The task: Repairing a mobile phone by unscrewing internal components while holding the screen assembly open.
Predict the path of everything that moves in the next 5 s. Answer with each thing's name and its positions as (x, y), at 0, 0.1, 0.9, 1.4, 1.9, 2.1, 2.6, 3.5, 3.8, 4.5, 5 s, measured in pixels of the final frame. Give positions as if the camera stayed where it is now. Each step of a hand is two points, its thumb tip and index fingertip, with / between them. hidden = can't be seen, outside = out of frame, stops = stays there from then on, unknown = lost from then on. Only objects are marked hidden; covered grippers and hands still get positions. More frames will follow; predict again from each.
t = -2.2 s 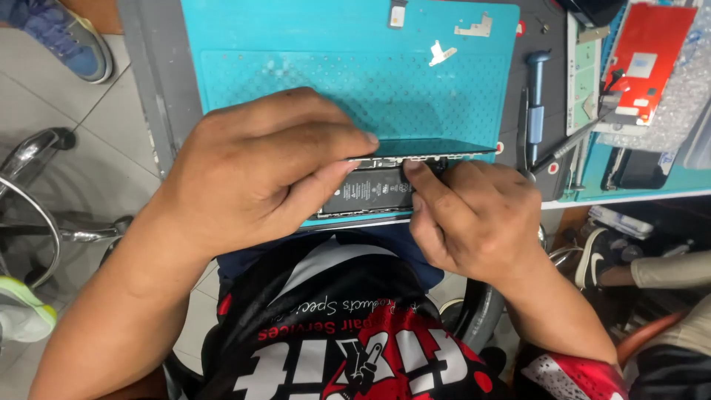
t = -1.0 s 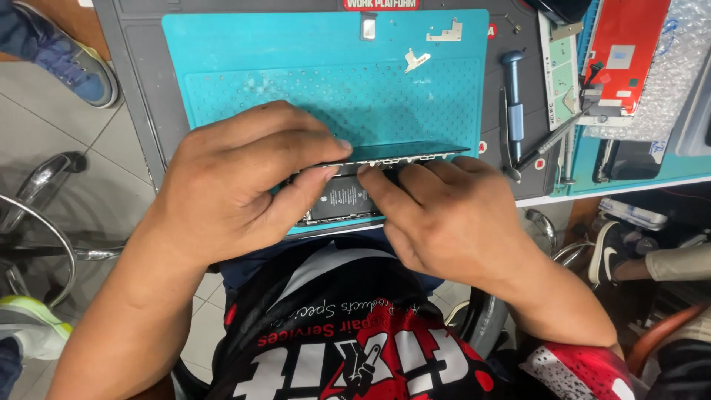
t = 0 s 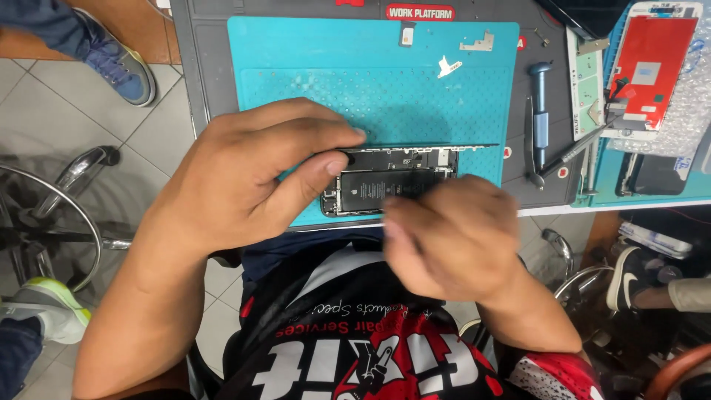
black phone screen assembly: (409, 147) (408, 148) (416, 145) (416, 146) (402, 152) (400, 154) (391, 152) (393, 157) stops
silver and dark grey precision screwdriver: (578, 149) (578, 149) (578, 149) (565, 157) (610, 286) (410, 270) (367, 230) stops
left hand: (336, 158)/(355, 138) (328, 164)/(350, 139) (333, 161)/(355, 138) (332, 164)/(352, 143) (326, 160)/(354, 144) (329, 167)/(357, 143) (323, 168)/(353, 144) (323, 178)/(351, 160) (328, 186)/(350, 163) stops
right hand: (388, 220)/(390, 207) (459, 215)/(454, 220) (539, 168)/(555, 180) (581, 159)/(576, 142) (639, 233)/(614, 267) (382, 254)/(405, 250) (348, 206)/(365, 209) (347, 209)/(369, 214) (345, 210)/(368, 213) (347, 213)/(371, 214) (343, 205)/(367, 206)

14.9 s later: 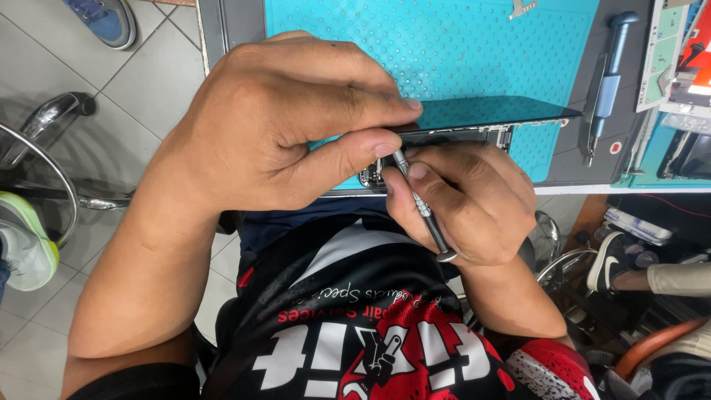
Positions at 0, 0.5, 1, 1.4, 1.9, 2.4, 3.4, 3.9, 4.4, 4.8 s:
silver and dark grey precision screwdriver: (419, 201) (418, 201) (419, 201) (419, 202) (406, 207) stops
right hand: (393, 172)/(419, 175) (391, 171)/(417, 177) (394, 170)/(419, 178) (392, 171)/(418, 179) (385, 170)/(411, 179) (387, 174)/(405, 172) (386, 169)/(395, 172) (390, 169)/(393, 176) (392, 166)/(395, 173) (392, 166)/(393, 169)

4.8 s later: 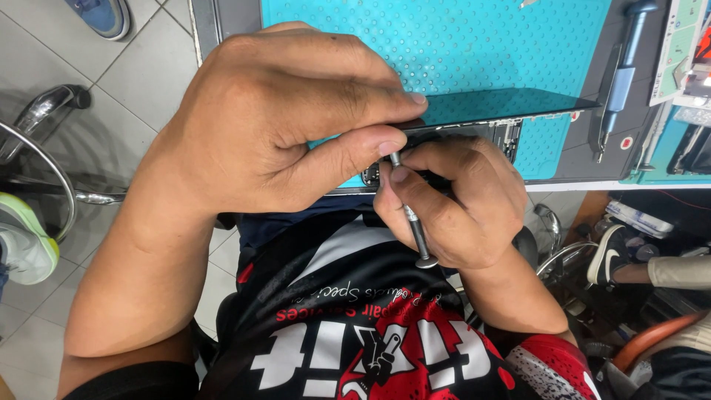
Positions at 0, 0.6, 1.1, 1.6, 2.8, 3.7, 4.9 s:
silver and dark grey precision screwdriver: (407, 207) (407, 206) (407, 206) (407, 206) (414, 206) (416, 207) (422, 207)
right hand: (395, 164)/(396, 167) (391, 169)/(401, 172) (396, 163)/(399, 176) (396, 162)/(397, 174) (392, 169)/(410, 177) (394, 170)/(407, 179) (395, 174)/(414, 180)

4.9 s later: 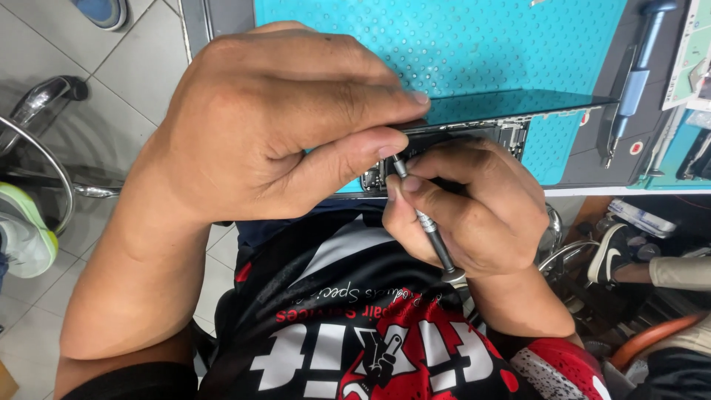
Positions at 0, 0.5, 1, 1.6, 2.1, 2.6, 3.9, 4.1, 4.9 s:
black phone screen assembly: (501, 109) (502, 109) (503, 107) (506, 107) (506, 107) (512, 92) (517, 98) (520, 100) (520, 106)
silver and dark grey precision screwdriver: (422, 217) (424, 214) (423, 210) (422, 215) (426, 216) (463, 252) (468, 261) (473, 249) (486, 211)
left hand: (396, 135)/(418, 107) (396, 135)/(418, 107) (396, 135)/(417, 107) (398, 133)/(420, 106) (397, 137)/(418, 105) (397, 120)/(425, 80) (403, 123)/(428, 92) (407, 128)/(428, 101) (414, 135)/(427, 109)
right hand: (394, 182)/(414, 189) (399, 179)/(416, 184) (399, 173)/(413, 174) (395, 174)/(415, 184) (397, 182)/(420, 189) (425, 241)/(471, 238) (427, 260)/(463, 254) outside/(598, 286) (441, 194)/(485, 134)

